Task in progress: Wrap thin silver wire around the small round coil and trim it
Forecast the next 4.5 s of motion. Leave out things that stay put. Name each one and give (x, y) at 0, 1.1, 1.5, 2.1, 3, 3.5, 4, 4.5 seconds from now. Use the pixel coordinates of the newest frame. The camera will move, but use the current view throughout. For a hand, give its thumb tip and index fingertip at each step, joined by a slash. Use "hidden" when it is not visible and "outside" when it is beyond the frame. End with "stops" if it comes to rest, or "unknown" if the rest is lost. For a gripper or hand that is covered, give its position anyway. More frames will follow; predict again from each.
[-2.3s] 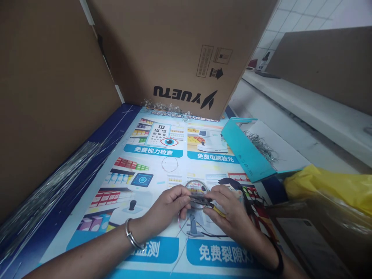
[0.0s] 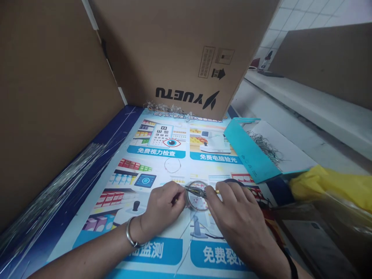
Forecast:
left hand: (181, 193)/(184, 197) (183, 197)/(187, 201) (184, 196)/(189, 199) (183, 197)/(187, 201) (184, 200)/(186, 204) (185, 200)/(187, 205) (182, 198)/(185, 201) (183, 199)/(187, 202)
right hand: (214, 198)/(207, 189) (216, 198)/(210, 191) (217, 199)/(212, 189) (218, 201)/(212, 191) stops

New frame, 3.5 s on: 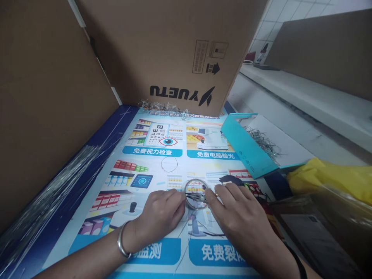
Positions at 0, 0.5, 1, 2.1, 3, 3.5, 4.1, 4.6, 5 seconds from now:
yellow and black pliers: (203, 198) (204, 197) (204, 197) (204, 197) (202, 201) (202, 200) (201, 206) (201, 206) (200, 214)
left hand: (181, 200)/(184, 204) (179, 198)/(182, 201) (179, 198)/(183, 201) (179, 196)/(183, 199) (180, 189)/(184, 194) (180, 190)/(185, 193) (178, 194)/(185, 196) (182, 197)/(188, 198) (184, 200)/(188, 204)
right hand: (216, 202)/(208, 192) (215, 201)/(208, 190) (215, 202)/(208, 191) (213, 200)/(208, 192) (205, 204)/(208, 216) (205, 204)/(203, 213) (205, 209)/(205, 222) (205, 209)/(199, 219) (205, 210)/(200, 227)

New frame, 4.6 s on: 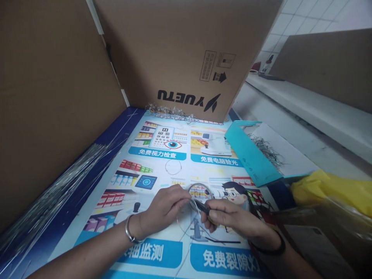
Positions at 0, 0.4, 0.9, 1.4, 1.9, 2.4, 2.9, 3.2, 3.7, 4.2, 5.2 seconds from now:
yellow and black pliers: (206, 209) (204, 217) (204, 217) (227, 179) (232, 182) stops
thin silver wire strand: (187, 217) (186, 218) (187, 219) (186, 183) (186, 189) (186, 187) (187, 187) (188, 188) (190, 184) (188, 186) (188, 187)
left hand: (187, 200)/(192, 201) (189, 202)/(193, 207) (188, 200)/(190, 205) (180, 182)/(180, 186) (182, 187)/(183, 190) (182, 181)/(183, 194) (182, 181)/(184, 193) (184, 186)/(187, 199) (182, 183)/(188, 194) (182, 183)/(185, 197) (184, 186)/(185, 200)
right hand: (210, 213)/(203, 223) (209, 214)/(203, 231) (208, 213)/(202, 234) (223, 182)/(226, 180) (197, 195)/(195, 199) (194, 188)/(191, 194) (196, 186)/(196, 193) (194, 189)/(194, 198) (195, 185)/(197, 194) (193, 190)/(196, 200) (194, 195)/(194, 208)

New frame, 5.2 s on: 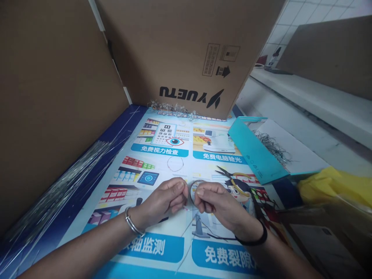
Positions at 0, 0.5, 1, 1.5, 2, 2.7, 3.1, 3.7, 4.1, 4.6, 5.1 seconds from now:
thin silver wire strand: (189, 183) (189, 172) (191, 171) (191, 173) (189, 180) (188, 182) (188, 182) (194, 165) (192, 166) stops
left hand: (185, 182)/(186, 196) (176, 173)/(192, 183) (183, 179)/(188, 189) (181, 177)/(185, 187) (185, 180)/(186, 194) (186, 182)/(187, 196) (188, 188)/(184, 200) (184, 180)/(192, 181) (183, 178)/(185, 184) (181, 176)/(184, 182) (180, 176)/(183, 182)
right hand: (196, 191)/(196, 204) (201, 179)/(196, 188) (205, 177)/(198, 184) (202, 179)/(196, 185) (199, 181)/(195, 188) (196, 186)/(196, 196) (194, 188)/(195, 199) (208, 175)/(205, 177) (204, 178)/(201, 180) (203, 180)/(200, 179) (197, 185)/(197, 185)

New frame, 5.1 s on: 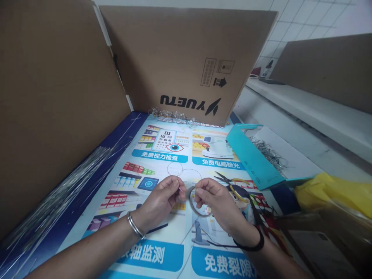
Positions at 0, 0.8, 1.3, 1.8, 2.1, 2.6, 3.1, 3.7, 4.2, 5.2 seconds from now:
thin silver wire strand: (190, 171) (190, 179) (190, 183) (189, 179) (189, 187) (188, 197) (188, 197) (188, 183) (185, 187) (187, 182)
left hand: (180, 181)/(182, 187) (184, 185)/(186, 192) (186, 187)/(187, 194) (183, 181)/(185, 188) (185, 184)/(185, 195) (184, 196)/(191, 196) (182, 194)/(186, 196) (184, 184)/(182, 191) (181, 183)/(181, 193) (180, 181)/(182, 189)
right hand: (196, 190)/(197, 190) (201, 184)/(199, 190) (201, 185)/(199, 191) (201, 183)/(197, 187) (197, 187)/(194, 191) (194, 197)/(192, 200) (194, 197)/(191, 199) (197, 188)/(193, 190) (195, 192)/(191, 192) (198, 187)/(194, 191)

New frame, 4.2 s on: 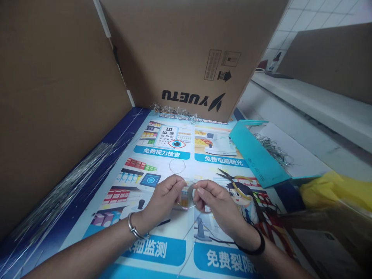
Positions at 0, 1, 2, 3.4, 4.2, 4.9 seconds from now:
thin silver wire strand: (188, 184) (190, 179) (162, 170) (162, 172) (165, 173) (165, 173)
left hand: (184, 181)/(184, 190) (183, 178)/(185, 186) (161, 162)/(161, 166) (161, 178)/(166, 167) (158, 180)/(162, 162) (163, 180)/(166, 163)
right hand: (198, 189)/(194, 189) (202, 184)/(198, 188) (205, 181)/(201, 181) (215, 213)/(210, 210) (212, 229)/(202, 223) (213, 228)/(201, 225)

